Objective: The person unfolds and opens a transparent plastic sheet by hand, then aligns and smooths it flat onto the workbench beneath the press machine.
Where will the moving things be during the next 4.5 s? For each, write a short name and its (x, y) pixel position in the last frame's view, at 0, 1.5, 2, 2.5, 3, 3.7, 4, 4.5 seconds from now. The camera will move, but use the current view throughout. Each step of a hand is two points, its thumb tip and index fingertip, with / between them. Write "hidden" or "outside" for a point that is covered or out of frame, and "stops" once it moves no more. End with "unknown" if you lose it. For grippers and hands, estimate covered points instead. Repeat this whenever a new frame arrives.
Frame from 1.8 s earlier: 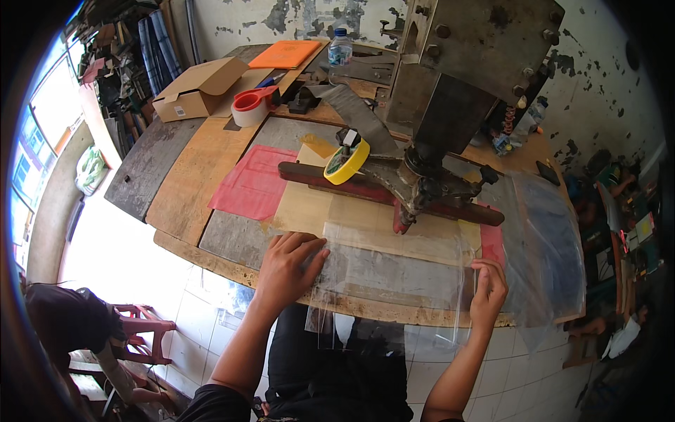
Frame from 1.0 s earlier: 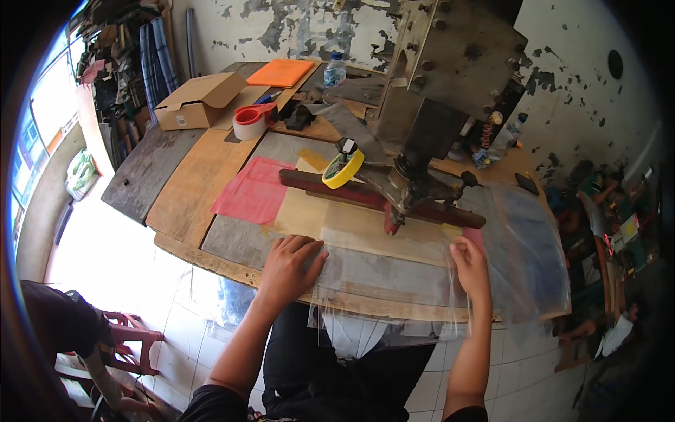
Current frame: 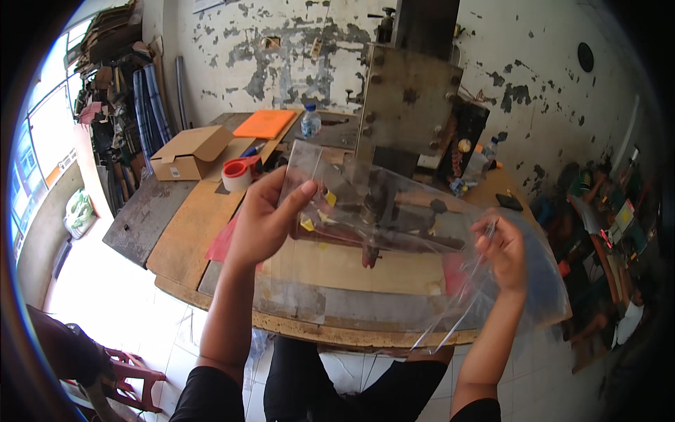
transparent plastic sheet: (374, 245) (363, 228) (367, 240) (368, 241) (370, 239) (367, 233) (376, 240) (380, 241)
left hand: (311, 183)/(317, 188) (320, 148)/(321, 159) (339, 154)/(337, 163) (338, 146)/(350, 161) (336, 144)/(351, 162) (326, 151)/(321, 155) (138, 373)/(131, 346) outside
right hand: (479, 239)/(475, 234) (469, 207)/(473, 202) (454, 224)/(458, 216) (457, 222)/(464, 217) (462, 217)/(468, 214) (465, 208)/(469, 208) (459, 209)/(463, 209) (458, 214)/(462, 211)

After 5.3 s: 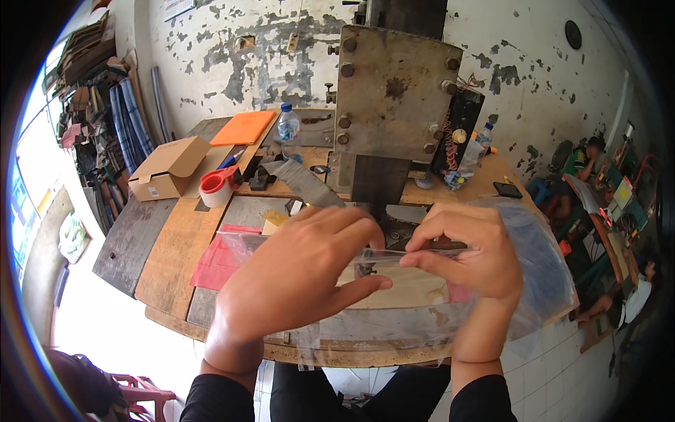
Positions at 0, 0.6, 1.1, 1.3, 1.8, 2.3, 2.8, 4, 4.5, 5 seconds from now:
transparent plastic sheet: (378, 290) (374, 284) (365, 283) (372, 279) (368, 282) (358, 289) (359, 286) (368, 233) (418, 249) (414, 264)
left hand: (392, 268)/(365, 241) (321, 283)/(296, 269) (368, 335)/(353, 216) (361, 300)/(358, 229) (347, 287)/(330, 257) (349, 245)/(328, 247) (353, 222)/(339, 233) (272, 245)/(276, 140) (365, 198)/(354, 166) (350, 267)/(351, 190)
right hand: (405, 261)/(418, 247) (414, 292)/(413, 186) (400, 287)/(393, 215) (405, 273)/(403, 211) (399, 274)/(398, 239) (387, 293)/(386, 268) (392, 284)/(401, 255) (486, 244)/(490, 219) (561, 198)/(569, 181) (467, 297)/(459, 275)

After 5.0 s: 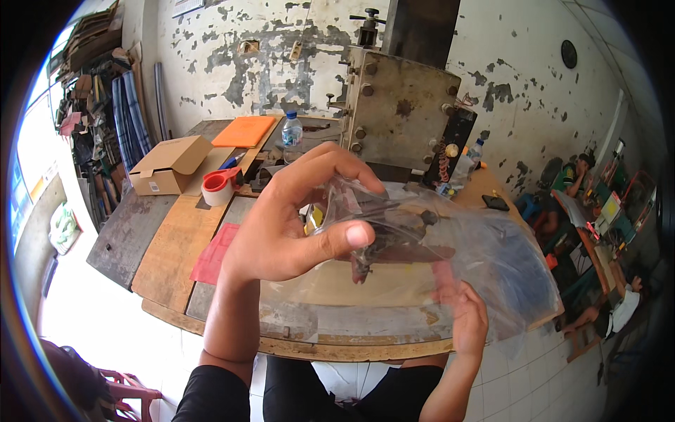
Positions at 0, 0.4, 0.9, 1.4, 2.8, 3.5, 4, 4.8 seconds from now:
transparent plastic sheet: (411, 258) (431, 293) (438, 313) (431, 315) (408, 341) (405, 324) (406, 324) (404, 339)
left hand: (380, 237)/(367, 189) (397, 342)/(430, 233) (446, 337)/(469, 237) (443, 320)/(449, 284) (442, 292)/(451, 272) (440, 270)/(444, 268) (438, 268)/(447, 263) (431, 282)/(441, 279)
right hand: (456, 295)/(449, 275) (402, 346)/(399, 310) (501, 324)/(474, 255) (513, 314)/(493, 259) (493, 307)/(483, 283) (491, 329)/(460, 292) (479, 335)/(456, 275) (488, 325)/(469, 286)

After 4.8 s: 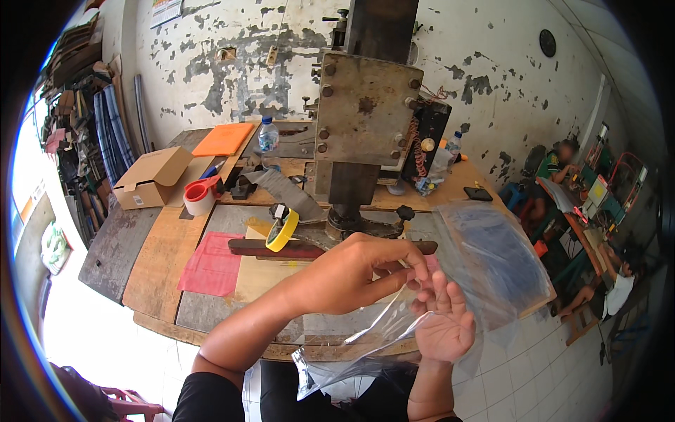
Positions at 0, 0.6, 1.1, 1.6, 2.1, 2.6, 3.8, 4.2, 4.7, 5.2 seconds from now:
transparent plastic sheet: (385, 335) (387, 337) (383, 328) (383, 332) (387, 339) (376, 376) (371, 385) (376, 383) (372, 375) (366, 374)
left hand: (406, 277)/(417, 273) (396, 285)/(420, 281) (412, 284)/(419, 258) (422, 284)/(429, 285) (425, 291)/(433, 273) (368, 353)/(374, 337) (346, 377)/(342, 362) (350, 383)/(342, 369) (352, 370)/(342, 356) (353, 358)/(343, 352)
right hand: (472, 317)/(447, 278) (472, 321)/(446, 282) (450, 327)/(435, 280) (453, 330)/(437, 281) (466, 327)/(449, 282) (449, 359)/(421, 341) (386, 368)/(391, 354) (398, 352)/(404, 346) (398, 342)/(400, 344) (371, 369)/(386, 358)

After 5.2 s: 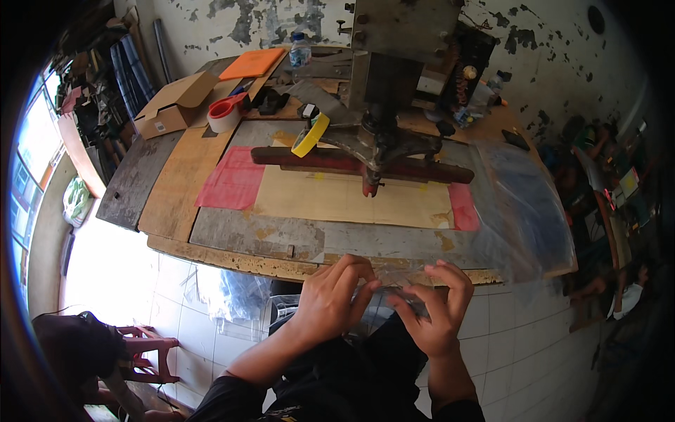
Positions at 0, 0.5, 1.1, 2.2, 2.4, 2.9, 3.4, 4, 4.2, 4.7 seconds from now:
left hand: (375, 283)/(365, 275) (379, 294)/(372, 282) (373, 294)/(368, 284) (366, 298)/(362, 290) (366, 297)/(361, 292) (373, 305)/(377, 288) (379, 299)/(380, 288) (384, 307)/(378, 297) (380, 301)/(377, 293) (383, 300)/(381, 286)
right hand: (392, 299)/(410, 288) (396, 285)/(402, 282) (400, 290)/(401, 279) (405, 306)/(396, 278) (401, 307)/(396, 281) (400, 305)/(390, 282) (394, 306)/(388, 283) (397, 306)/(402, 296) (390, 303)/(393, 292) (390, 301)/(393, 292)

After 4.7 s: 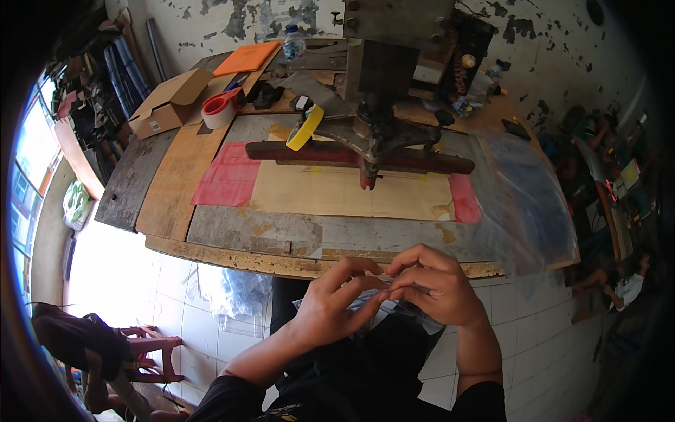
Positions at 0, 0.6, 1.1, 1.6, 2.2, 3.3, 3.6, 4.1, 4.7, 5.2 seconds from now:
transparent plastic sheet: (390, 311) (391, 304) (398, 306) (398, 305) (394, 307) (400, 302) (376, 272) (376, 270) (373, 270) (380, 276)
left hand: (383, 296)/(381, 282) (388, 299)/(377, 279) (382, 294)/(374, 283) (379, 295)/(375, 283) (386, 288)/(382, 276) (342, 300)/(338, 293) (308, 238)/(300, 213) (320, 229)/(310, 206) (310, 225)/(307, 206) (320, 237)/(311, 211)
right hand: (391, 297)/(393, 288) (400, 290)/(400, 277) (413, 277)/(411, 266) (410, 276)/(416, 263) (396, 286)/(397, 260) (449, 235)/(449, 228) (458, 216)/(454, 212) (456, 220)/(454, 214) (450, 220)/(451, 211) (454, 236)/(454, 235)

